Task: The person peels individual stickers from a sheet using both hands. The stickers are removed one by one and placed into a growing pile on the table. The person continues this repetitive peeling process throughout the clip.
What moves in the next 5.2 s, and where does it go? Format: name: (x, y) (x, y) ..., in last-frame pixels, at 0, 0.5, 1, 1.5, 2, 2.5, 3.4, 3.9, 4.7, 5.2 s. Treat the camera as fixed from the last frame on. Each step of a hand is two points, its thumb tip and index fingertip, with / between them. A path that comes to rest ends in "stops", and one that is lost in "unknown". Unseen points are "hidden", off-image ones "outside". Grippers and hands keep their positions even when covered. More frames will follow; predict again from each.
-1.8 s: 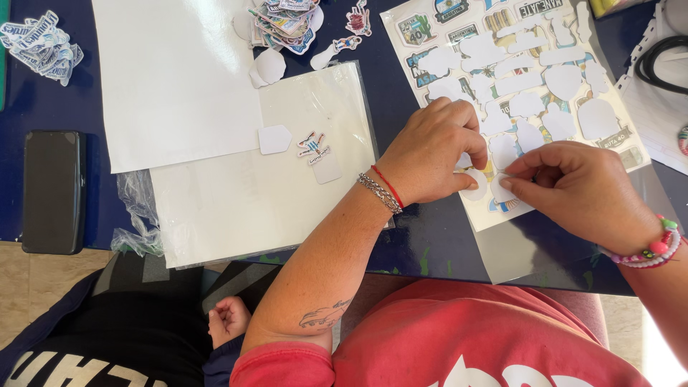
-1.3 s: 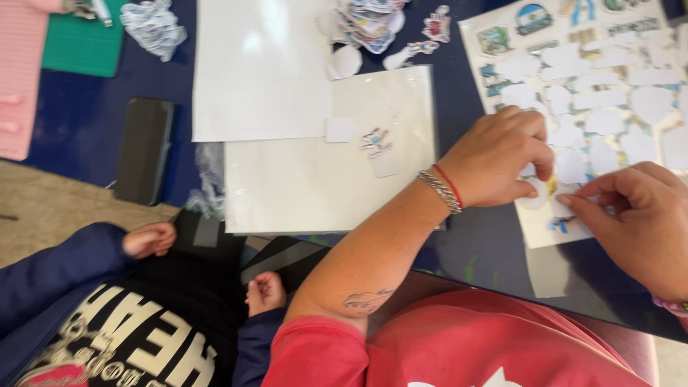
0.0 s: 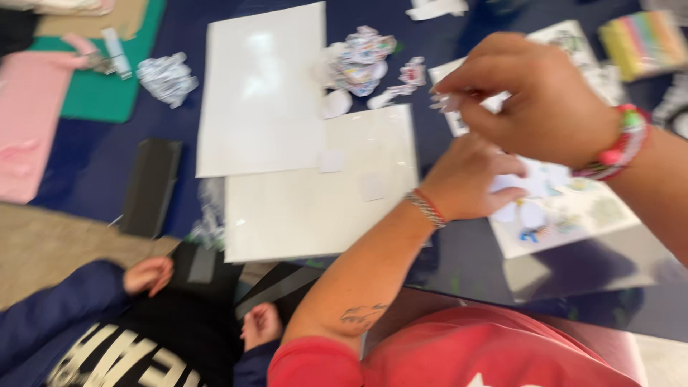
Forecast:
die-cut sticker with red and blue lettering: (444, 102) (565, 207) stops
square sticker with dark print and white back: hidden hidden hidden hidden hidden hidden (406, 53) (482, 117) (530, 168) (535, 219)
small irregular white-backed sticker: hidden hidden hidden hidden hidden hidden hidden hidden (632, 172) (611, 200)
left hand: (518, 198)/(515, 183) (515, 201)/(510, 190) (519, 206)/(512, 195) (518, 206)/(512, 197) (517, 205)/(512, 197) (500, 197)/(499, 187) (469, 112)/(481, 105) (461, 105)/(478, 93) (521, 162)/(532, 155) (530, 217)/(536, 210)
right hand: (463, 106)/(448, 90) (585, 205)/(572, 197) (584, 204)/(577, 188) (580, 204)/(582, 180) (598, 225)/(587, 201) (511, 143)/(497, 125) (418, 59)/(411, 35) (515, 140)/(491, 120) (642, 173)/(630, 161) (612, 195)/(606, 185)

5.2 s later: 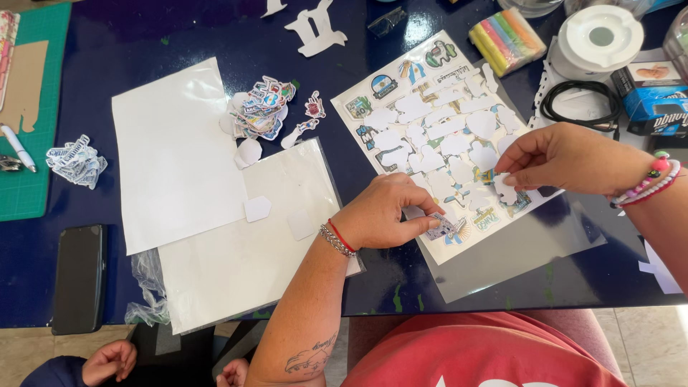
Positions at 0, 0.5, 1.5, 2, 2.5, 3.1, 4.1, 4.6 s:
square sticker with dark print and white back: (439, 226) (440, 229) (440, 232) (456, 210) (561, 162) (534, 178) (529, 180) (527, 182)
left hand: (434, 225)/(438, 217) (433, 229)/(439, 220) (433, 229)/(436, 222) (442, 216)/(445, 208) (433, 205)/(430, 200) (433, 201)/(430, 196) (432, 203)/(426, 198) (433, 204)/(425, 200)
right hand: (504, 184)/(500, 175) (498, 184)/(501, 178) (501, 193)/(524, 178) (468, 201)/(450, 197) (575, 156)/(574, 138) (545, 175)/(546, 162) (541, 174)/(548, 151) (533, 177)/(551, 153)

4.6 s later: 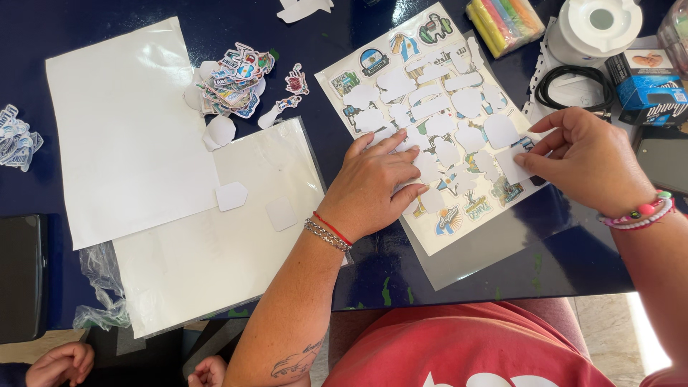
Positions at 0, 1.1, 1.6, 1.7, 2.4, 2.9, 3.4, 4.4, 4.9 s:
clear plastic sheet covered with face-down stickers: (458, 159) (423, 147) (436, 134) stops
square sticker with dark print and white back: (515, 164) hidden hidden hidden hidden (494, 132) stops
small narrow printed sticker: (288, 102) (288, 102) (284, 101) (283, 101) (277, 99) (449, 39) (512, 117) (492, 121) (492, 123)
left hand: (425, 188)/(416, 184) (415, 176)/(404, 148) (414, 185)/(405, 156) (415, 185)/(405, 159) (418, 187)/(408, 158) (406, 170)/(404, 150) (408, 167)/(409, 147) (411, 172)/(408, 151) (411, 173)/(409, 152)

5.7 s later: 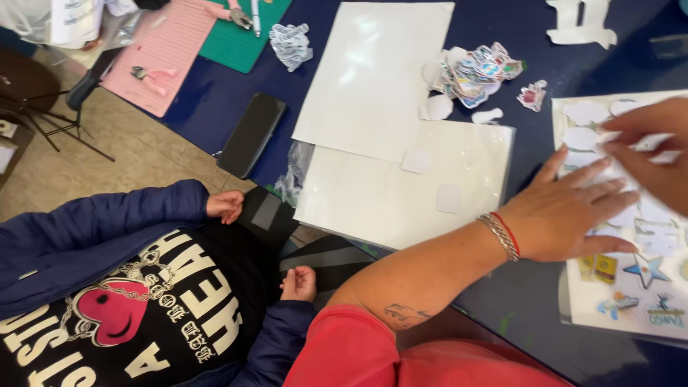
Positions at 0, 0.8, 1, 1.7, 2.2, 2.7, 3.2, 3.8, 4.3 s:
clear plastic sheet covered with face-down stickers: (640, 210) (640, 210) (640, 210) (640, 210) (640, 210) (680, 218) (681, 213) (684, 191) (679, 180)
white pentagon-shaped sticker: (415, 161) hidden hidden (684, 186) (662, 268) outside outside (646, 270) (613, 271)
left hand: (625, 251)/(632, 198) (616, 240)/(636, 191) (604, 232)/(629, 192) (604, 227)/(629, 193) (660, 253)/(670, 247) (625, 208)/(636, 185) (594, 216)/(611, 151) (606, 223)/(598, 166) (598, 228)/(602, 175)

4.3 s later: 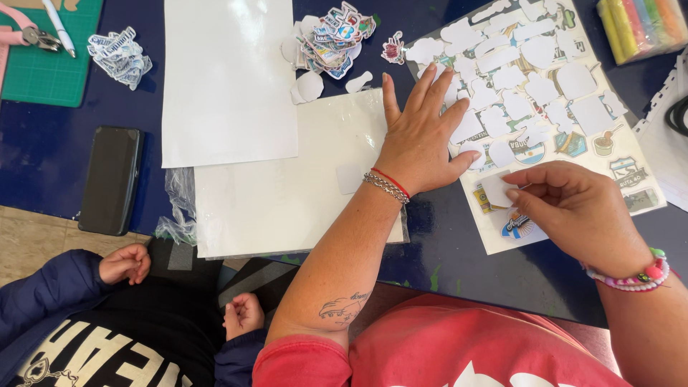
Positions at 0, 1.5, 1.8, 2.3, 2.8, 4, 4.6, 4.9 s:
white pentagon-shaped sticker: (499, 190) (496, 191) (481, 175) stops
round white sticker: (310, 86) (310, 86) (310, 86) (300, 86) (417, 55) (599, 124) (664, 109) (562, 147)
left hand: (475, 157)/(464, 106) (481, 162)/(472, 112) (467, 152)/(462, 97) (468, 145)/(468, 119) (475, 153)/(471, 101) (482, 180)/(488, 108) stops
right hand: (513, 196)/(509, 182) (505, 187)/(526, 179) (477, 157)/(490, 142) (301, 91)/(267, 74) (428, 61)/(416, 41) (619, 129)/(617, 117) (682, 109)/(684, 97) (580, 148)/(568, 130)

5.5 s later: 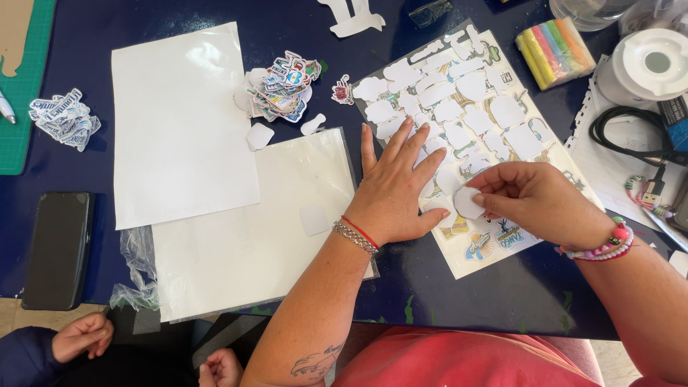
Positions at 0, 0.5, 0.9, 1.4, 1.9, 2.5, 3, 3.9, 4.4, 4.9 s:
white rounded rectangular sticker: (314, 219) (314, 219) (314, 219) (314, 219) (307, 212) (491, 149) (486, 182) (486, 183) (488, 182) hidden
left hand: (447, 218)/(442, 152) (447, 219)/(443, 153) (450, 220)/(444, 153) (442, 220)/(445, 156) (458, 218)/(466, 167) (447, 212)/(458, 203) (455, 215)/(461, 203) (457, 219)/(462, 204) (456, 219)/(461, 201) (455, 217)/(453, 195)
right hand: (479, 200)/(470, 188) (477, 200)/(474, 190) (475, 203)/(480, 192) (457, 199)/(467, 178) (307, 229)/(286, 202) (494, 151)/(489, 139) (497, 178)/(489, 170) (492, 176)/(487, 168) (483, 172)/(501, 162) (327, 128)/(321, 117)

